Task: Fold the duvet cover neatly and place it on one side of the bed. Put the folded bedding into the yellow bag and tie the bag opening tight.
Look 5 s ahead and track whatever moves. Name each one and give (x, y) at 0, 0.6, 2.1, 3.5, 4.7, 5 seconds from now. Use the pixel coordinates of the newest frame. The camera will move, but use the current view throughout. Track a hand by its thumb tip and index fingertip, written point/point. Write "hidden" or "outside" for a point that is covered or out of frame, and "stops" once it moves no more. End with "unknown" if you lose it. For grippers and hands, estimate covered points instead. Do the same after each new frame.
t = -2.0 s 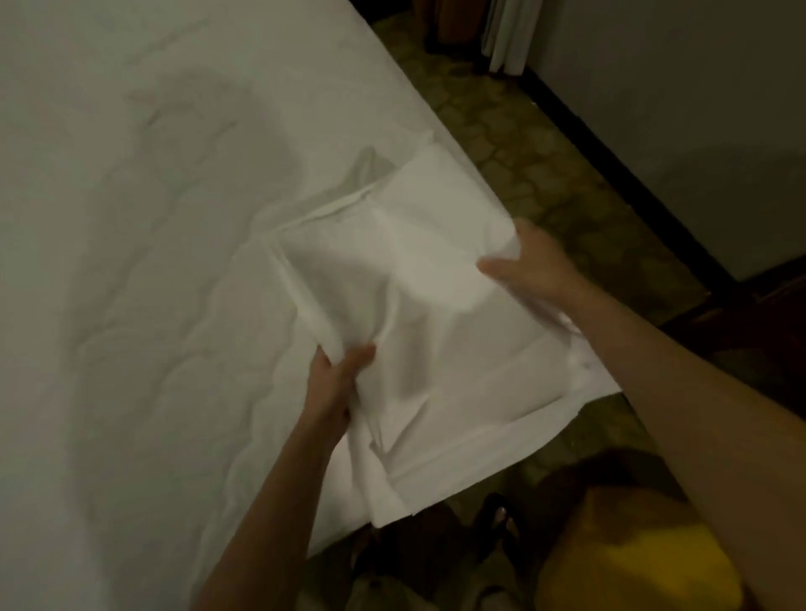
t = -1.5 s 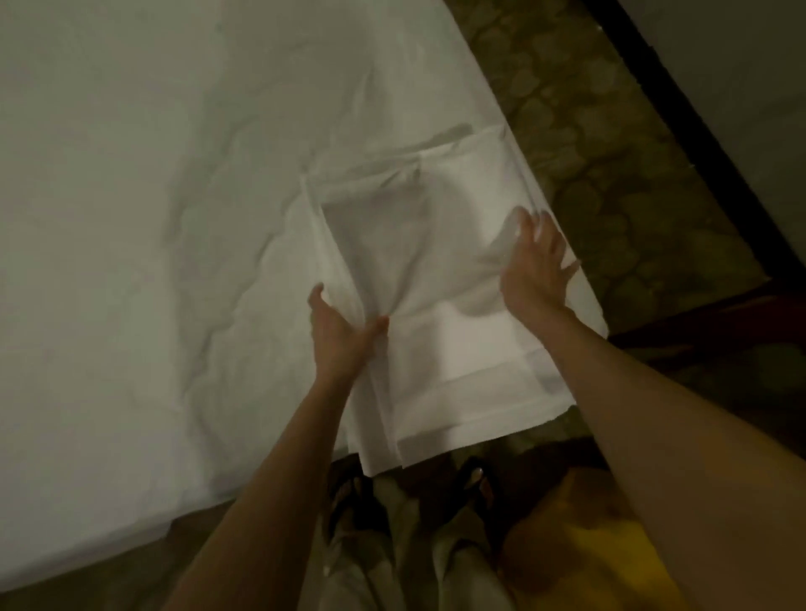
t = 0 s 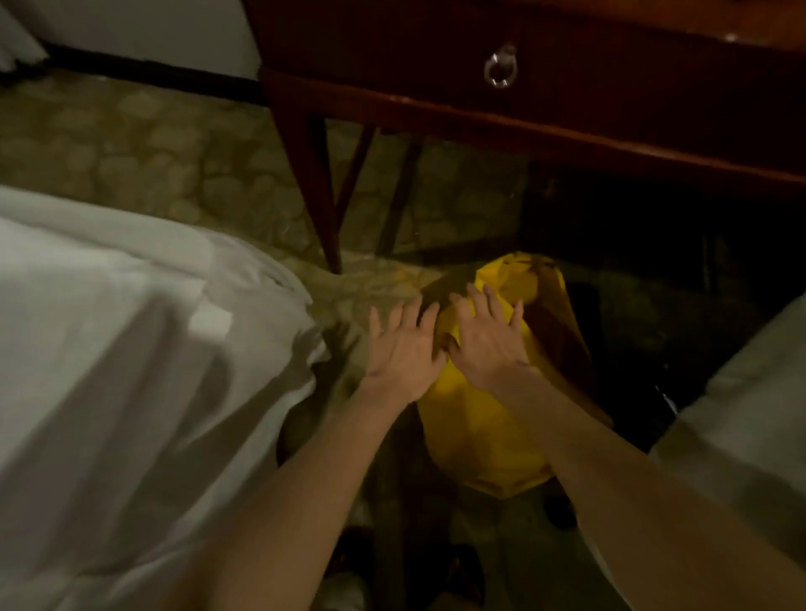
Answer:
yellow drawstring bag: (504, 384) (486, 395) (370, 412) (366, 403) (347, 399) (366, 393)
left hand: (443, 341)/(434, 295) (458, 329)/(465, 300) (332, 378)/(326, 367) (326, 420)/(320, 386) (311, 438)/(300, 407) (339, 421)/(330, 395)
right hand: (445, 329)/(453, 290) (485, 333)/(502, 321) (336, 412)/(345, 384) (361, 485)/(366, 473) (331, 372)/(332, 342) (337, 331)/(341, 304)

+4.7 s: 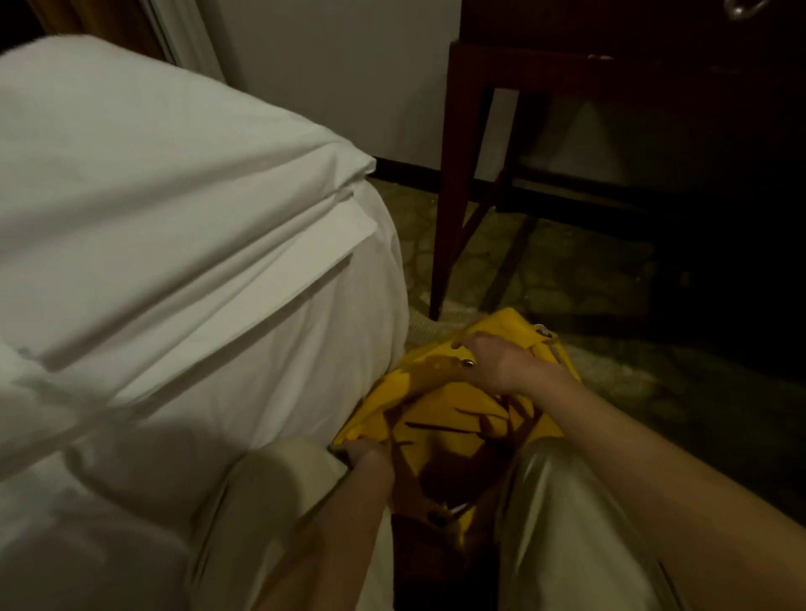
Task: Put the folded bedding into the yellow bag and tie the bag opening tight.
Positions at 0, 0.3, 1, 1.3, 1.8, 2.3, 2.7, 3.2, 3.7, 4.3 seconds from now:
folded white duvet cover: (157, 202) (157, 202) (157, 202) (157, 202) (169, 226) (181, 221) (188, 224) (196, 225) (157, 208) (217, 153)
yellow drawstring bag: (453, 422) (478, 423) (308, 451) stops
left hand: (387, 477)/(380, 435) (437, 453)/(425, 422) (256, 40)/(244, 83) (81, 172)/(55, 158) outside outside outside outside outside outside/(137, 43)
right hand: (448, 369)/(451, 340) (470, 314)/(476, 291) (241, 24)/(262, 71) (183, 108)/(220, 86) (188, 132)/(236, 116) (177, 97)/(232, 92) (206, 135)/(251, 119) (203, 122)/(248, 115) (116, 52)/(97, 23) (81, 130)/outside

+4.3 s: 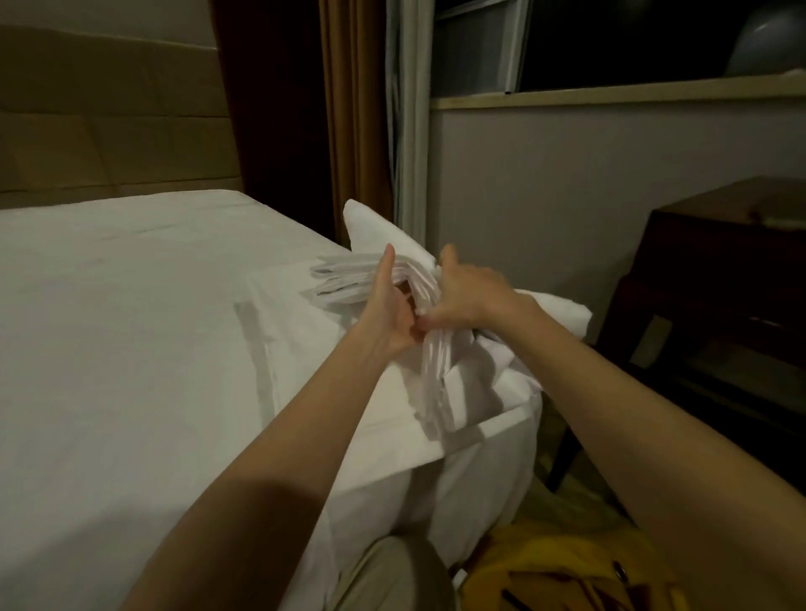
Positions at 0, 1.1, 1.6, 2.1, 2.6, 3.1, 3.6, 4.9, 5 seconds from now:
folded white duvet cover: (441, 321) (781, 507) outside outside (566, 607) (576, 610) outside (559, 563) (559, 563)
yellow drawstring bag: (573, 573) (573, 573) outside outside outside outside outside (512, 530) (512, 530)
left hand: (400, 248)/(440, 279) (694, 510)/(707, 512) (542, 580)/(550, 568) (531, 549)/(555, 510) (510, 545)/(540, 503) (521, 556)/(547, 521) (513, 541)/(535, 499) (408, 322)/(404, 311) (365, 324)/(361, 313)
right hand: (409, 322)/(440, 262) (775, 506)/(788, 479) outside outside/(648, 605) (581, 606)/(579, 582) outside outside (446, 312)/(440, 307) (415, 311)/(414, 306)

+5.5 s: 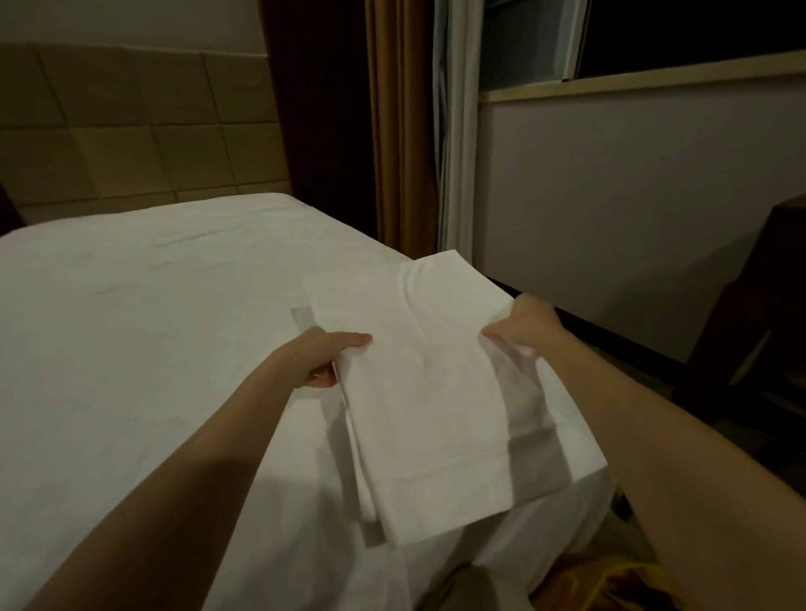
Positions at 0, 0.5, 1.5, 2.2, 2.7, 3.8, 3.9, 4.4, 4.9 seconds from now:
folded white hemmed linen: (441, 391) (456, 384) (464, 358) (536, 392) (531, 352) outside outside outside outside
left hand: (373, 342)/(348, 360) (386, 331)/(391, 336) (362, 330)/(355, 331) (460, 338)/(438, 330) (462, 254)/(490, 274) outside outside outside outside
right hand: (483, 331)/(512, 315) (490, 343)/(519, 329) (499, 285)/(494, 275) (591, 325)/(591, 314) (504, 285)/(484, 270) outside outside outside outside

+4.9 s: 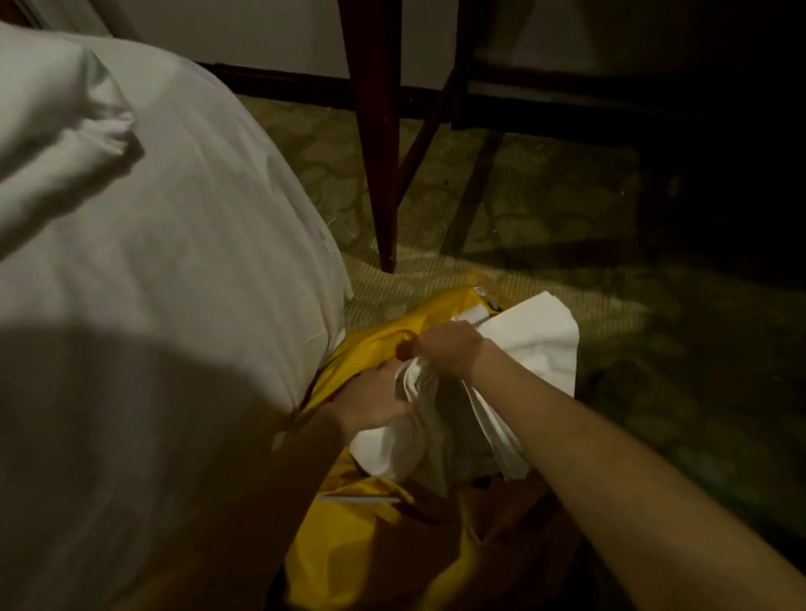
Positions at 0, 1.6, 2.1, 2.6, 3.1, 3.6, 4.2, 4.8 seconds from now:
folded white hemmed linen: (466, 384) (474, 388) (463, 391) (464, 415) (457, 416) (452, 425) (488, 514) (488, 514)
left hand: (416, 400)/(406, 362) (378, 372)/(356, 355) (382, 401)/(375, 390) (404, 457)/(400, 412) (391, 481)/(398, 425) (398, 454)/(403, 403) (295, 97)/(274, 123) unknown
right hand: (419, 354)/(419, 342) (450, 490)/(457, 466) (425, 443)/(421, 384) (429, 508)/(434, 489) (448, 480)/(450, 433) (449, 379)/(429, 330) (343, 112)/(301, 52) outside

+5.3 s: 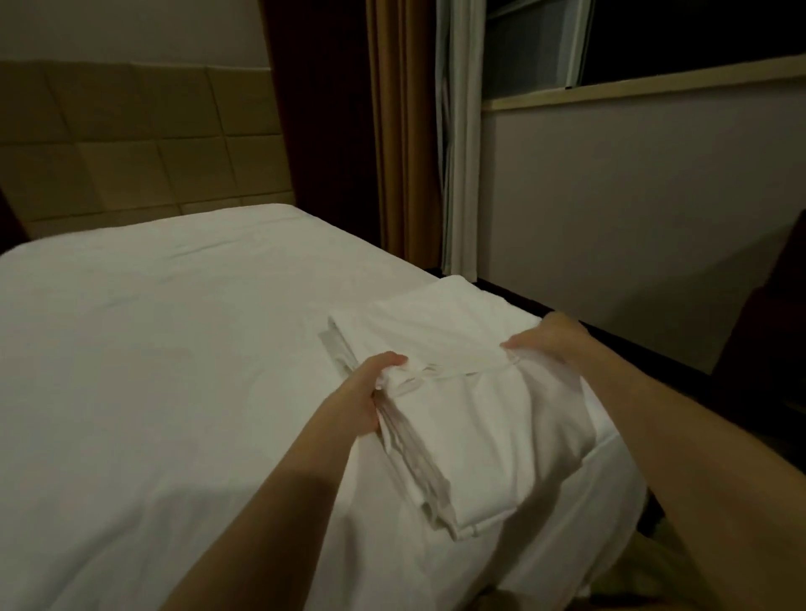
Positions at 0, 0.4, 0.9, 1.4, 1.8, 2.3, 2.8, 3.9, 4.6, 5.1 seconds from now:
folded white sheet: (460, 391) (541, 336) outside outside outside outside outside outside outside outside
left hand: (409, 362)/(412, 375) (509, 293)/(523, 301) outside outside outside outside/(639, 592) outside/(685, 602) outside outside (671, 606)/(684, 594)
right hand: (502, 343)/(536, 334) (529, 285)/(545, 252) outside outside outside outside outside outside outside outside

